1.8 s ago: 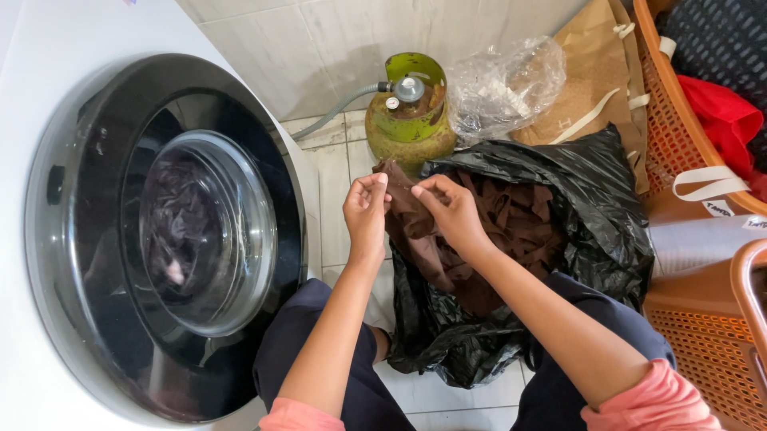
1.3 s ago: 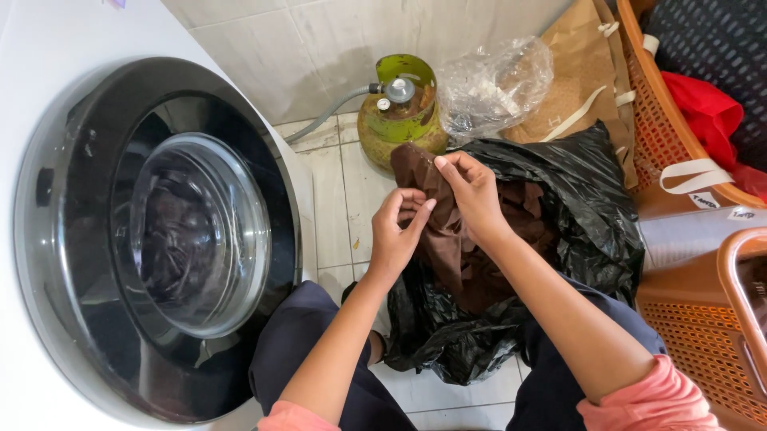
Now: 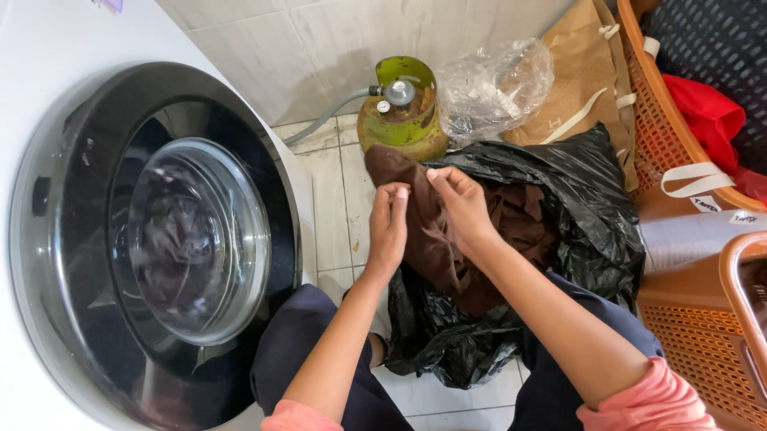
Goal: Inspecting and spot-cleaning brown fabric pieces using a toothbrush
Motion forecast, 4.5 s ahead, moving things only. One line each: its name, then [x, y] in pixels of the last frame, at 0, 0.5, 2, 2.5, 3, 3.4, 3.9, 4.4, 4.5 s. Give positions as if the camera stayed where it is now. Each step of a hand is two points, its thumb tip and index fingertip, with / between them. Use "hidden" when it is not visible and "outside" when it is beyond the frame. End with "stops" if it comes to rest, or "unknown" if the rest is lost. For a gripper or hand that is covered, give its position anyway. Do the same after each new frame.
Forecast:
right hand: [431, 175]/[428, 182] [437, 172]/[437, 186] [416, 199]/[416, 191] [420, 195]/[419, 197] [419, 190]/[416, 193] [416, 192]/[413, 192] [418, 190]/[415, 191] [412, 197]/[411, 197] [412, 197]/[411, 196]

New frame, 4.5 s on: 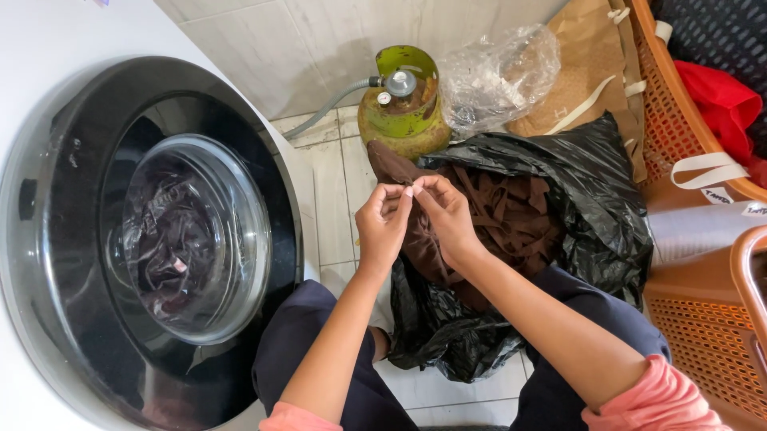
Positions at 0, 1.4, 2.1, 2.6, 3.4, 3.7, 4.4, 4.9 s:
brown fabric piece: [421, 233] [403, 213] [428, 231] [427, 235] [420, 226] stops
left hand: [408, 193]/[409, 191] [374, 182]/[379, 183] [403, 190]/[409, 193] [413, 193]/[418, 196] [404, 185]/[392, 178] [408, 186]/[415, 180] [410, 188]/[409, 184] [410, 190]/[409, 192]
right hand: [413, 192]/[412, 192] [422, 235]/[416, 233] [423, 193]/[418, 179] [424, 195]/[425, 191] [419, 189]/[415, 187] [425, 185]/[424, 182] [420, 185]/[417, 184] [417, 190]/[414, 187]

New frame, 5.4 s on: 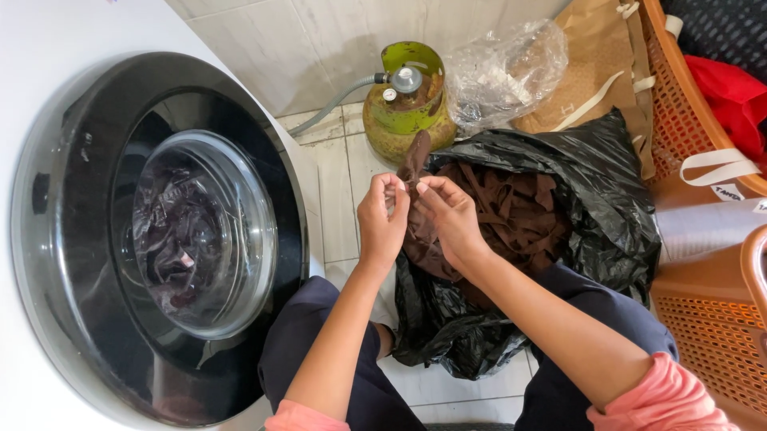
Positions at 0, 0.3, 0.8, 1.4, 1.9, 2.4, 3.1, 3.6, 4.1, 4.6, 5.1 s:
brown fabric piece: [421, 225] [416, 226] [415, 229] [416, 222] [407, 227] [409, 225] [408, 226] [408, 230] [430, 252] [464, 233] [508, 235]
left hand: [400, 187]/[400, 186] [381, 182]/[387, 182] [404, 182]/[400, 189] [375, 162]/[373, 165] [376, 175]/[381, 178] [367, 169]/[354, 161] [373, 185]/[379, 192] [381, 185]/[392, 193] [424, 217]/[406, 176] [446, 199]/[450, 185] [472, 205]/[486, 194]
right hand: [419, 188]/[415, 187] [419, 185]/[416, 185] [408, 197]/[405, 195] [421, 191]/[419, 192] [409, 207]/[406, 207] [415, 195]/[410, 196] [417, 196]/[414, 196] [414, 197]/[409, 198] [418, 202]/[418, 198] [464, 212]/[491, 188] [84, 285]/[26, 204]

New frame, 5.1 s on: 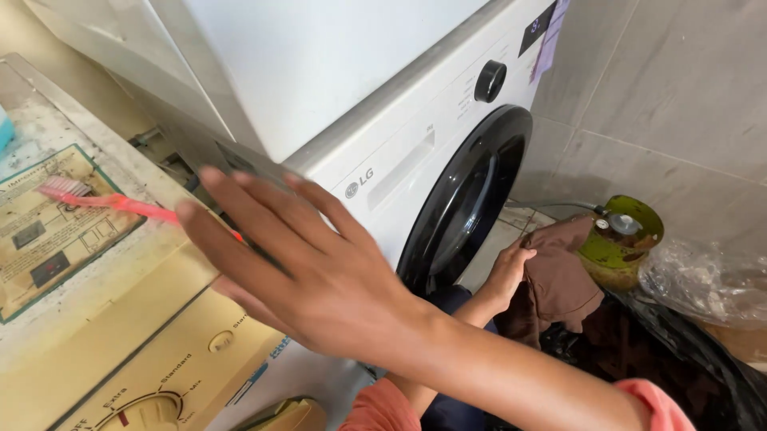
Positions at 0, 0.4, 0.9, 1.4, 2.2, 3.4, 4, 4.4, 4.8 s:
brown fabric piece: [554, 278] [500, 260] [466, 254] [442, 251] [434, 259] stops
pink and orange toothbrush: [129, 206] [82, 302] [444, 246] [477, 186] [449, 176] [459, 179] [454, 179] [452, 184] [435, 192]
left hand: [520, 244]/[533, 235] [478, 238]/[493, 212] [446, 240]/[456, 208] [426, 225]/[426, 194] [427, 219]/[427, 212] [434, 225]/[431, 221] [429, 225]/[433, 224] [433, 228]/[434, 229] [428, 222]/[430, 220]
right hand: [212, 279]/[195, 205] [124, 311]/[107, 300] [476, 296]/[480, 294] [458, 228]/[459, 215] [437, 214]/[435, 213] [439, 220]/[439, 217] [438, 223]/[440, 222] [435, 225]/[440, 222] [434, 230]/[436, 226]

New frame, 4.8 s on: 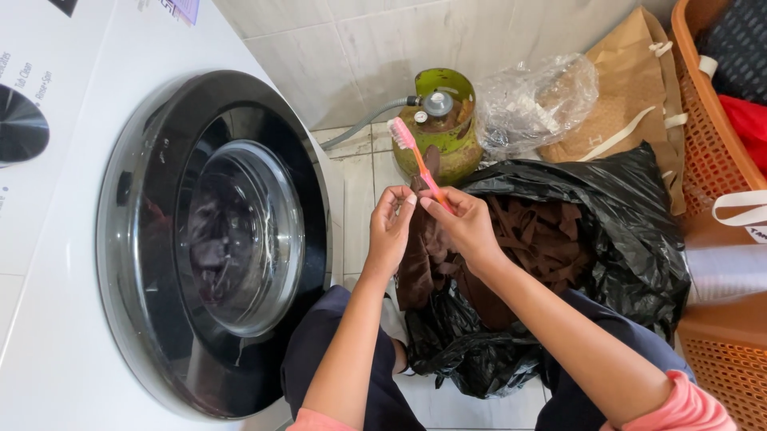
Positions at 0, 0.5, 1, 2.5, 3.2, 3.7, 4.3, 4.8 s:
pink and orange toothbrush: [421, 165] [441, 151] [447, 143] [451, 152] [457, 156] [466, 151] [458, 150] [452, 150]
right hand: [421, 205]/[423, 201] [428, 202]/[429, 199] [426, 197]/[427, 194] [425, 199]/[425, 195] [428, 197]/[425, 192] [424, 197]/[432, 188] [428, 202]/[432, 197] [426, 202]/[428, 200]

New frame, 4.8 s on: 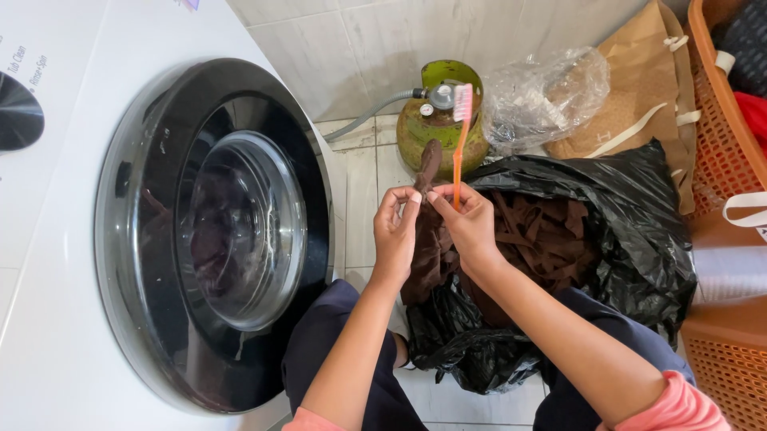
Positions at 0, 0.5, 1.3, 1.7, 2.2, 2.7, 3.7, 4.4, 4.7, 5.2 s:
pink and orange toothbrush: [459, 146] [448, 147] [473, 149] [460, 145] [461, 149] [455, 153] [442, 151] [454, 184] [460, 178] [452, 190]
left hand: [418, 197]/[421, 196] [423, 194]/[425, 195] [425, 196]/[424, 187] [424, 192]/[415, 187] [429, 200]/[429, 199] [419, 199]/[420, 201] [401, 194]/[406, 194] stops
right hand: [432, 198]/[434, 197] [433, 200]/[432, 199] [436, 200]/[437, 198] [434, 201]/[433, 198] [433, 201]/[433, 196] [427, 201]/[428, 198] [461, 183]/[443, 173] [471, 195]/[481, 202] [474, 188]/[486, 194] [465, 199]/[474, 205]

